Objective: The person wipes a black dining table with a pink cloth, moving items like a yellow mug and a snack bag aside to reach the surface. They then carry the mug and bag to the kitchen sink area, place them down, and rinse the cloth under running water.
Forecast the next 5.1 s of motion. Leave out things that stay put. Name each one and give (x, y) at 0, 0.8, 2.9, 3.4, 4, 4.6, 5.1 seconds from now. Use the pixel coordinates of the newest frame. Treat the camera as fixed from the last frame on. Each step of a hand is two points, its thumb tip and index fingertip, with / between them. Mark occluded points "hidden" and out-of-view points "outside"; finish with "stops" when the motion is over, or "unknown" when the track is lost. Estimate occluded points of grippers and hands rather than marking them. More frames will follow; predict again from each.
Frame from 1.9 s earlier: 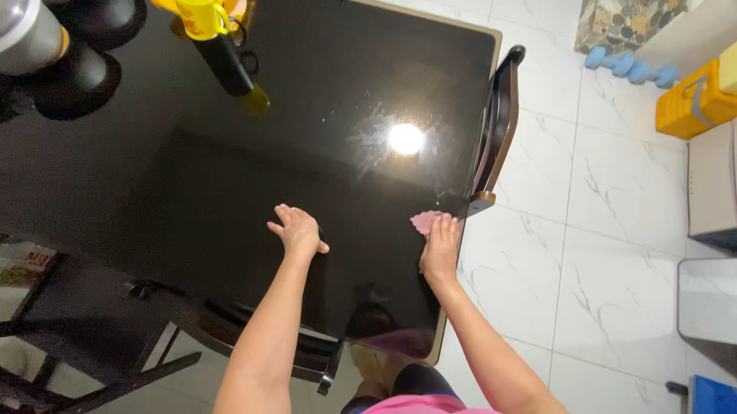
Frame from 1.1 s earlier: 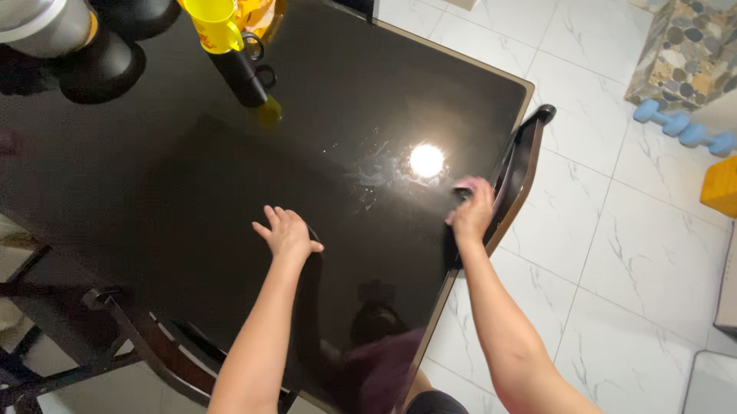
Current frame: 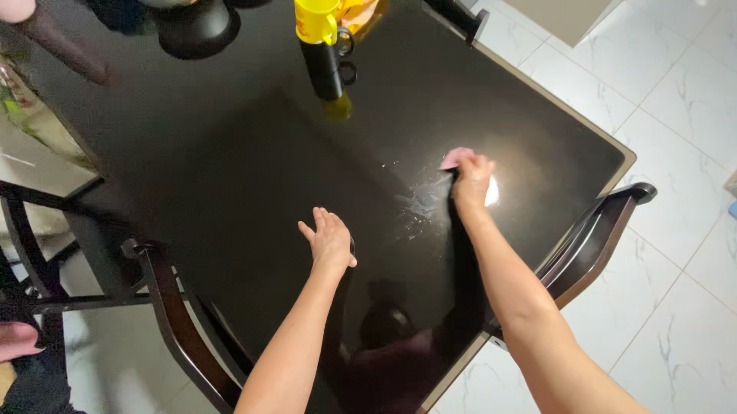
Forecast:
pink cloth: (457, 159) (390, 207) (437, 242) (536, 234) (492, 201) (406, 294) (411, 366)
left hand: (352, 264)/(329, 214) (350, 264)/(329, 212) (353, 265)/(332, 215) (353, 264)/(331, 214) (355, 264)/(330, 217) (353, 269)/(331, 224) outside
right hand: (458, 163)/(451, 165) (402, 219)/(396, 213) (445, 253)/(437, 244) (537, 238)/(528, 225) (496, 208)/(489, 201) (431, 297)/(405, 292) (434, 383)/(411, 365)

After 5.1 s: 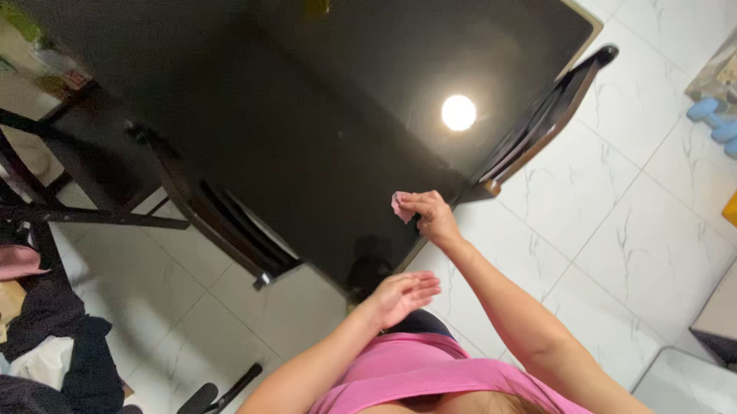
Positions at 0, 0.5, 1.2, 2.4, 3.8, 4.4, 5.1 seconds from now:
pink cloth: (402, 206) (412, 186) (409, 278) (552, 172) outside outside outside
left hand: (415, 279)/(429, 274) (411, 265)/(426, 256) (410, 257)/(417, 250) (502, 174)/(528, 162) outside outside outside
right hand: (422, 219)/(402, 203) (430, 207)/(414, 183) (426, 274)/(411, 272) (563, 168)/(558, 139) outside outside outside

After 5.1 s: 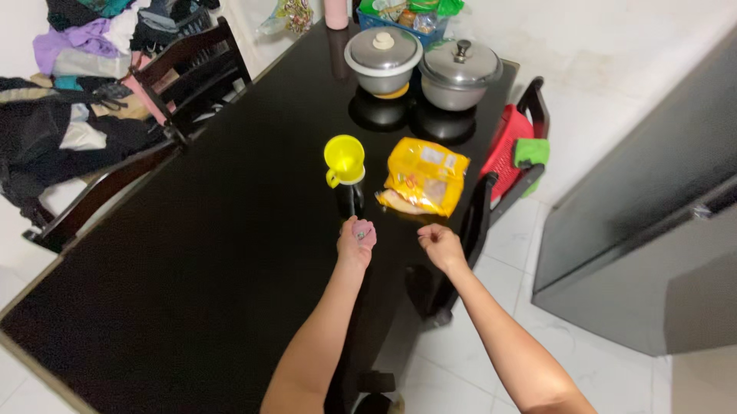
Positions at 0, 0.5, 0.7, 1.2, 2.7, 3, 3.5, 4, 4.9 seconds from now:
pink cloth: (364, 233) (370, 209) (373, 229) (418, 283) outside outside outside outside outside
yellow plastic mug: (344, 160) (344, 160) (349, 181) (431, 218) hidden hidden hidden outside outside
black mug with white interior: (349, 192) (349, 192) (361, 199) (434, 244) outside outside outside outside outside
yellow snack bag: (424, 177) (432, 177) (428, 192) (485, 187) hidden hidden hidden outside outside
left hand: (353, 217)/(354, 220) (358, 190)/(366, 193) (362, 208)/(370, 214) (422, 254)/(424, 264) outside outside outside outside outside
right hand: (423, 239)/(420, 233) (419, 215)/(418, 200) (430, 215)/(425, 208) (502, 210)/(494, 203) unknown

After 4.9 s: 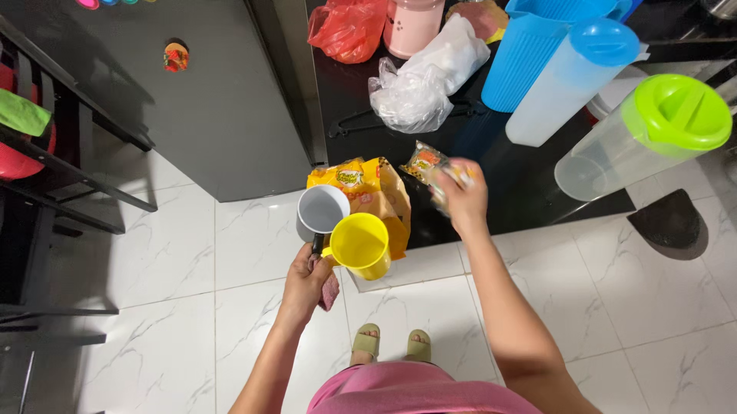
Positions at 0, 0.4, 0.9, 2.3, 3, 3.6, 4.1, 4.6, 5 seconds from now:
pink cloth: (329, 291) (326, 295) (318, 300) (317, 269) (320, 271) (319, 271) (317, 271) (318, 293) (465, 362)
yellow plastic mug: (362, 245) (360, 253) (358, 262) (349, 230) (350, 230) (349, 231) (348, 233) (355, 256) (517, 336)
black mug with white interior: (322, 214) (324, 218) (330, 221) (317, 197) (317, 200) (316, 199) (316, 201) (327, 216) (507, 278)
yellow snack bag: (368, 198) (351, 202) (360, 196) (367, 197) (364, 194) (364, 194) (364, 194) (350, 187) (616, 313)
crumpled clear plastic bag: (410, 98) (410, 98) (410, 98) (410, 98) (423, 68) (440, 26) (428, 147) (404, 215) (619, 329)
small greenish snack wrappers: (444, 184) (387, 203) hidden hidden hidden hidden hidden hidden hidden
left hand: (329, 257)/(334, 248) (329, 264)/(332, 251) (321, 266)/(328, 258) (319, 238)/(322, 231) (320, 241)/(324, 227) (321, 240)/(325, 230) (320, 242)/(323, 233) (323, 259)/(330, 251) (484, 327)/(487, 323)
right hand: (435, 176)/(445, 165) (379, 207)/(379, 199) (390, 200)/(401, 193) (394, 195)/(393, 189) (437, 89)/(438, 79) (453, 44)/(441, 39) (450, 159)/(432, 148) (417, 222)/(408, 217) (649, 342)/(614, 318)

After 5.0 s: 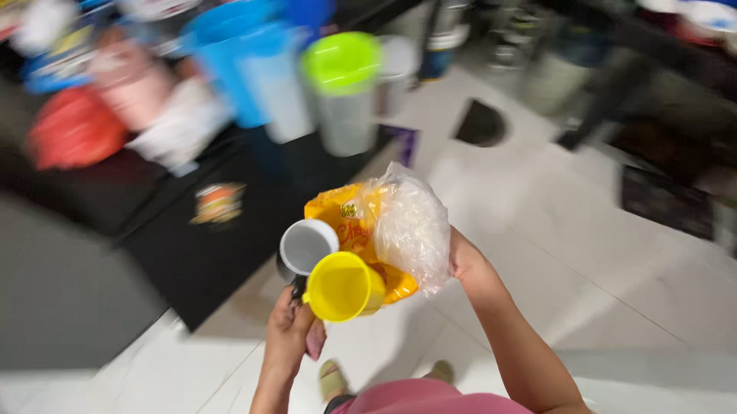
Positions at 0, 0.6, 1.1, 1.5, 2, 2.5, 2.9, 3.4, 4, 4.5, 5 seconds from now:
pink cloth: (316, 339) (557, 206) (696, 91) outside outside outside outside outside outside hidden hidden
yellow plastic mug: (343, 287) (597, 181) (736, 80) outside outside outside outside outside outside outside outside
black mug with white interior: (306, 250) (579, 143) (728, 47) outside outside outside outside outside outside outside outside
yellow snack bag: (351, 224) (682, 148) outside outside outside outside outside outside outside outside outside
crumpled clear plastic bag: (409, 228) (721, 173) outside outside outside outside outside outside outside outside outside
left hand: (312, 300)/(316, 294) (566, 179)/(567, 176) (711, 73)/(712, 73) outside outside outside outside outside outside outside outside
right hand: (409, 225)/(390, 224) (723, 178)/(693, 172) outside outside outside outside outside outside outside outside outside

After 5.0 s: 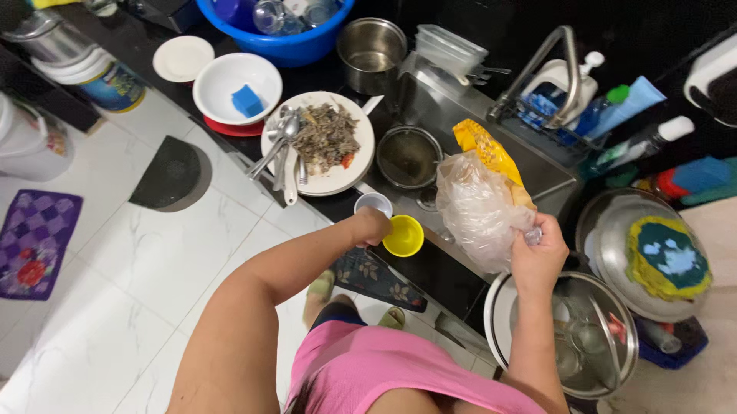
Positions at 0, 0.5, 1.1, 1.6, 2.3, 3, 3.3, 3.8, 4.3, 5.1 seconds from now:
pink cloth: hidden hidden hidden hidden hidden (350, 150) (371, 199) hidden hidden hidden
yellow plastic mug: (403, 236) (406, 227) (390, 47) (383, 14) (377, 21) stops
black mug with white interior: (372, 207) (372, 202) (349, 56) (350, 35) (374, 55) (367, 54) stops
yellow snack bag: (488, 153) (476, 134) (513, 77) (498, 97) (436, 81) (464, 78) (471, 96) (475, 124) (454, 152) (415, 153)
crumpled clear plastic bag: (481, 210) (470, 190) (502, 145) (473, 155) (416, 128) (434, 124) (435, 143) (441, 173) (427, 192) (421, 205)
left hand: (368, 239)/(372, 238) (372, 232)/(379, 229) (362, 81)/(378, 68) (366, 46)/(369, 40) (370, 65)/(379, 36) (350, 126)/(359, 132) (371, 194)/(378, 178) (419, 170)/(416, 174) (410, 195)/(415, 188) (406, 191)/(411, 174)
right hand: (517, 226)/(526, 217) (501, 204)/(508, 199) (518, 161)/(530, 164) (494, 170)/(505, 165) (441, 143)/(449, 136) (468, 143)/(473, 128) (474, 164)/(478, 143) (456, 198)/(485, 168) (460, 196)/(480, 173) (426, 202)/(443, 184)

